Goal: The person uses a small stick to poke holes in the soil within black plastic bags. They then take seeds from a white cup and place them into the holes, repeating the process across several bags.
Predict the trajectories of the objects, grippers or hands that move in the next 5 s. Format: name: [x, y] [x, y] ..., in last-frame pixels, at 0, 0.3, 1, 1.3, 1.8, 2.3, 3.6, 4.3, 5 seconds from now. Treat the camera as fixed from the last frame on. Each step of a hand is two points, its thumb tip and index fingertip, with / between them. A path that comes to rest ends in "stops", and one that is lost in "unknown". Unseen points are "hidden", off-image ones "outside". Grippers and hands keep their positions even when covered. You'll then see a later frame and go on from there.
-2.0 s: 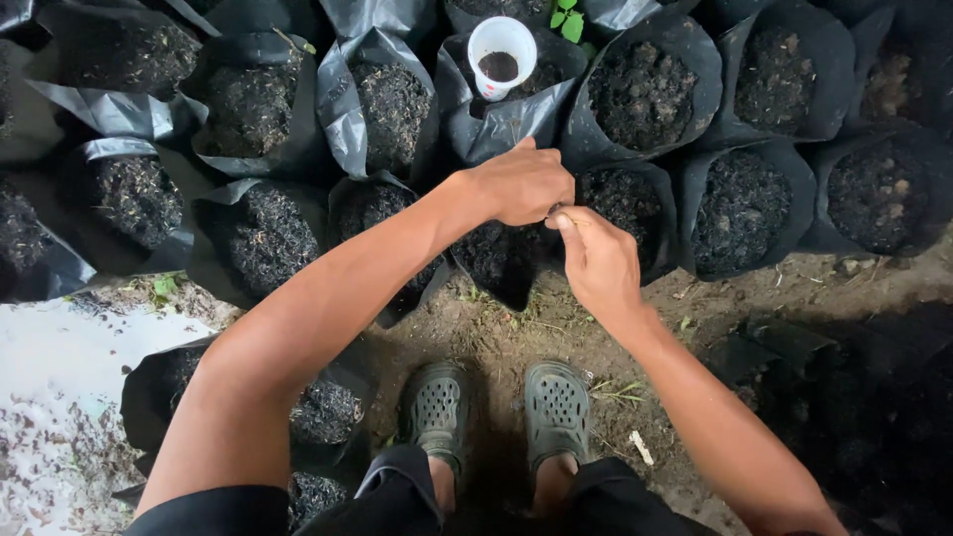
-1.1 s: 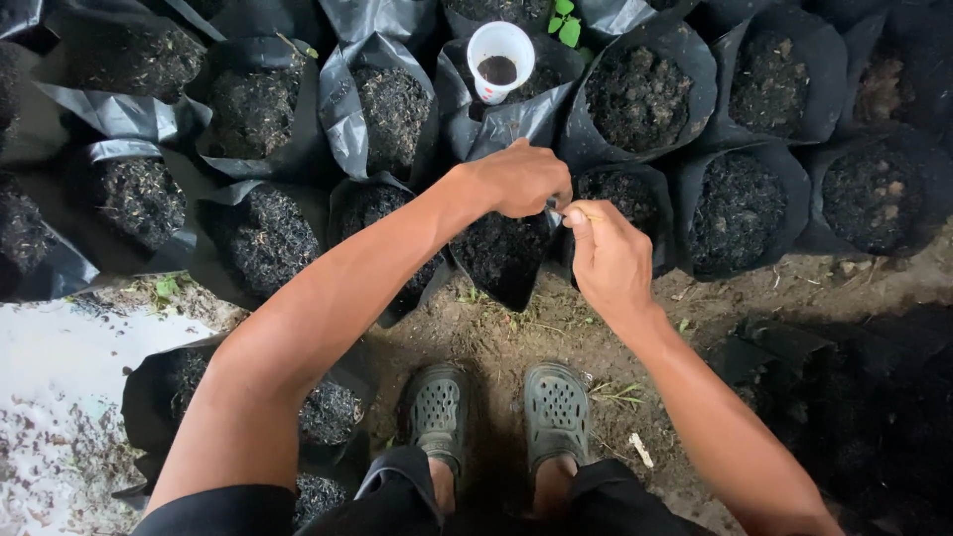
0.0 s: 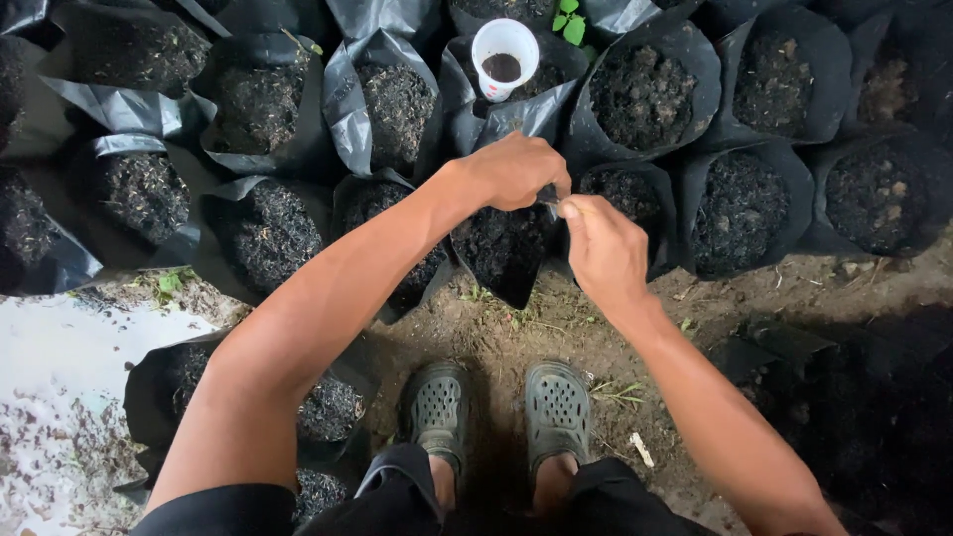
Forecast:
thin wooden stick: [558, 205] [550, 203] [545, 211] [543, 214] [597, 211] [589, 222] [569, 245] [567, 245] [554, 252]
left hand: [540, 183]/[559, 200] [542, 184]/[561, 194] [541, 179]/[550, 198] [541, 186]/[559, 197] [540, 183]/[558, 183] [510, 247]/[521, 214] [510, 205]/[497, 199] [508, 216]/[506, 199] [529, 307]/[510, 279]
right hand: [565, 207]/[559, 206] [554, 206]/[551, 206] [546, 204]/[548, 210] [558, 215]/[547, 217] [611, 207]/[587, 212] [609, 211]/[581, 219] [591, 252]/[559, 243] [585, 243]/[550, 234] [564, 258]/[560, 255]

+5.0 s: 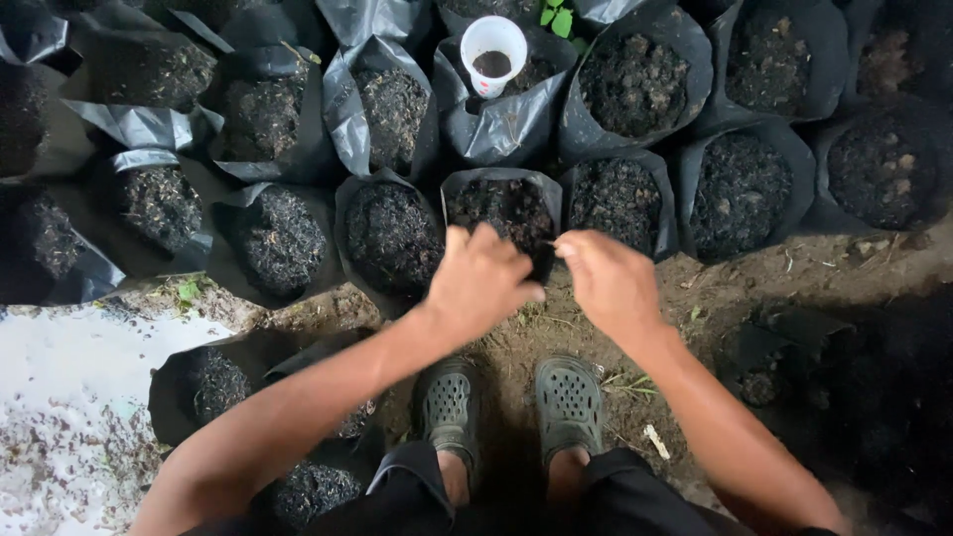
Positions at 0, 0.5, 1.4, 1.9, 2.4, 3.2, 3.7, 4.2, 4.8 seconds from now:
thin wooden stick: [552, 243] [545, 231] hidden hidden [516, 262] [522, 269] [526, 274] [520, 260] [513, 249]
left hand: [532, 299]/[512, 273] [524, 293]/[533, 287] [523, 297]/[533, 287] [505, 305]/[507, 297] [493, 299]/[497, 294] [517, 303]/[514, 302] [511, 302]/[514, 300] [476, 275]/[484, 279] [454, 273]/[462, 279]
right hand: [562, 248]/[558, 245] [561, 232]/[554, 232] [552, 262]/[539, 262] [535, 277]/[523, 277] [530, 269]/[525, 269] [537, 286]/[538, 293] [536, 279]/[531, 278] [535, 268]/[528, 269] [532, 259]/[519, 261]

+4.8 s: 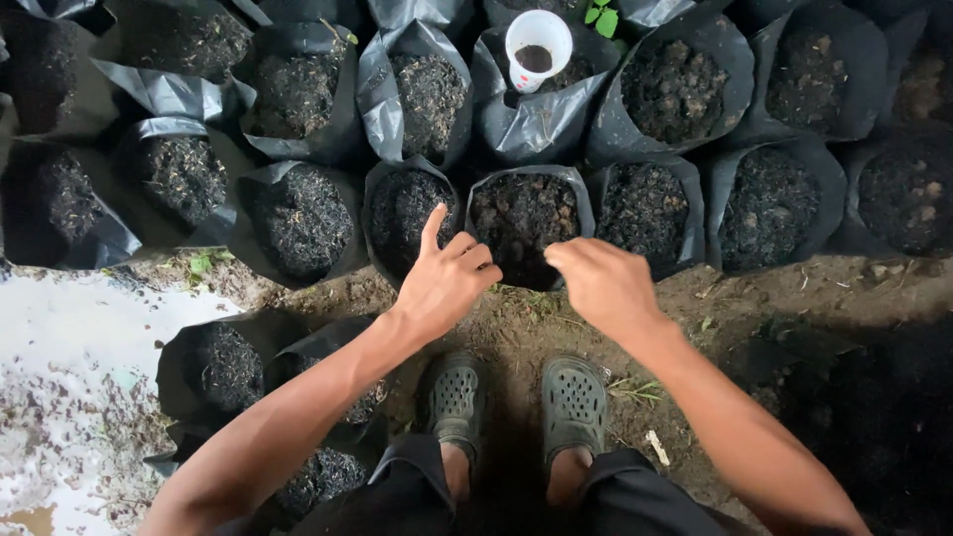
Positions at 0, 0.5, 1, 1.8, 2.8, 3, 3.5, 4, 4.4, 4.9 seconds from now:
thin wooden stick: [542, 246] [536, 237] [532, 219] hidden [534, 232] [554, 219] [556, 226] [554, 208] [543, 222] [529, 240]
left hand: [477, 266]/[484, 272] [465, 245]/[475, 246] [465, 248]/[475, 245] [471, 245]/[477, 243] [475, 243]/[479, 241] [483, 239]/[486, 232] [477, 226]/[500, 190] [484, 245]/[490, 221] [487, 287]/[492, 286] [484, 279]/[486, 282]
right hand: [558, 257]/[545, 258] [543, 233]/[530, 232] [540, 213]/[528, 216] [532, 226]/[526, 230] [541, 232]/[537, 233] [558, 216]/[547, 220] [563, 224]/[559, 222] [565, 215]/[559, 207] [531, 270]/[519, 265] [517, 282]/[508, 281]

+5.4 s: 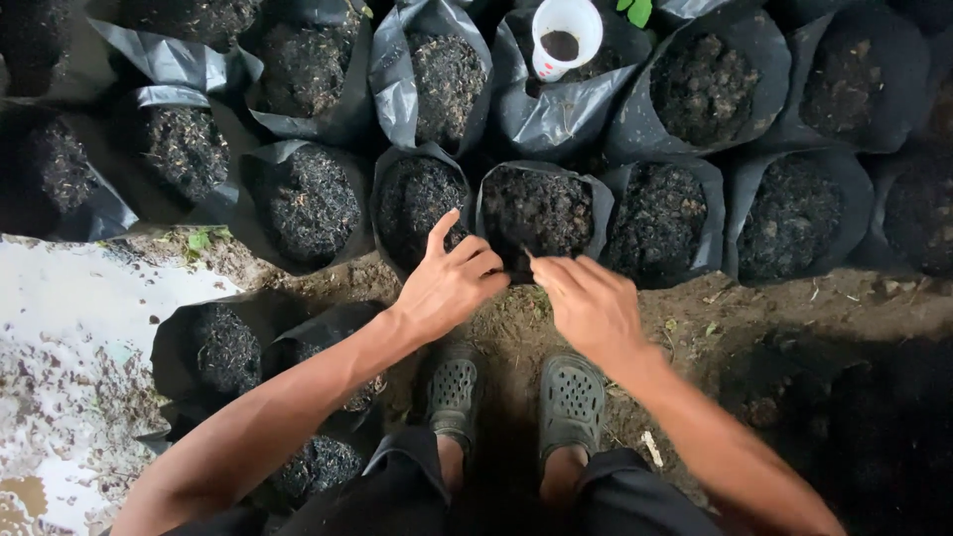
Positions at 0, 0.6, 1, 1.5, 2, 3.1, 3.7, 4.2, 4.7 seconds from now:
thin wooden stick: [529, 255] [545, 219] [541, 238] [549, 219] [558, 197] [525, 183] [570, 176] [588, 182] [605, 187]
left hand: [490, 272]/[496, 275] [476, 249]/[482, 251] [474, 246]/[478, 249] [477, 248]/[483, 251] [475, 247]/[482, 251] [487, 176]/[501, 165] [531, 163]/[535, 166] [566, 169]/[569, 181] [568, 170]/[571, 186]
right hand: [539, 279]/[530, 272] [559, 237]/[554, 230] [552, 251]/[544, 245] [533, 256]/[523, 253] [578, 210]/[568, 203] [531, 181]/[522, 180] [582, 181]/[576, 179] [594, 191]/[589, 193] [609, 199]/[602, 200]

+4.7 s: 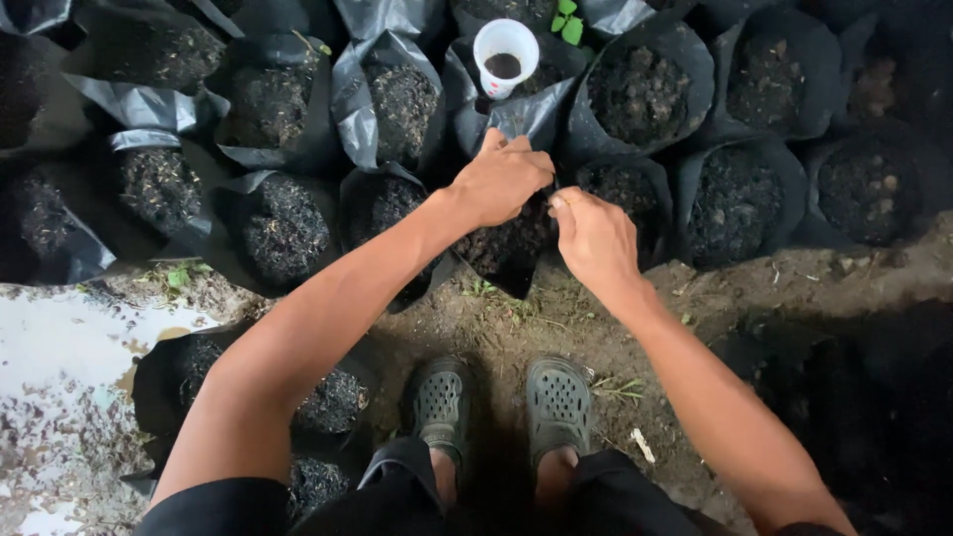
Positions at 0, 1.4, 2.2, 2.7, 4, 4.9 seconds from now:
thin wooden stick: [555, 191] hidden [529, 242] [530, 232] [532, 184] [547, 246]
left hand: [524, 179]/[527, 194] [529, 314]/[508, 288] [514, 295]/[516, 290] [511, 293]/[517, 286] [505, 289]/[512, 286] [518, 301]/[525, 294]
right hand: [560, 201]/[555, 203] [547, 255]/[538, 256] [540, 238]/[526, 234] [541, 231]/[531, 225] [559, 185]/[537, 177] [564, 242]/[554, 244]

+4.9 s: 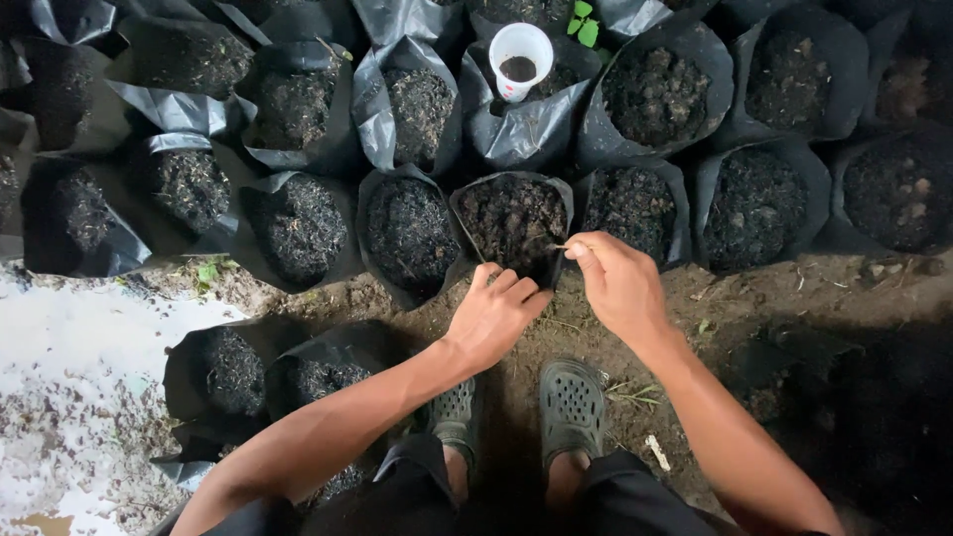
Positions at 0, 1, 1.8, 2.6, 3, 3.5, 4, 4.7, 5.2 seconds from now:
thin wooden stick: [561, 247] [556, 214] [551, 181] hidden hidden [560, 227] [550, 243] [518, 240] [494, 239]
left hand: [532, 302]/[539, 295] [505, 298]/[514, 289] [490, 289]/[500, 289] [521, 299]/[524, 297] [546, 294]/[553, 288] [553, 292]/[561, 280] [485, 290]/[499, 283] [481, 281]/[490, 284] [468, 275]/[476, 276]
right hand: [578, 243]/[568, 245] [568, 205]/[559, 210] [551, 181]/[539, 177] [549, 262]/[540, 261] [570, 241]/[564, 235] [569, 225]/[564, 224] [554, 238]/[551, 239] [509, 248]/[497, 245] [506, 237]/[496, 233]

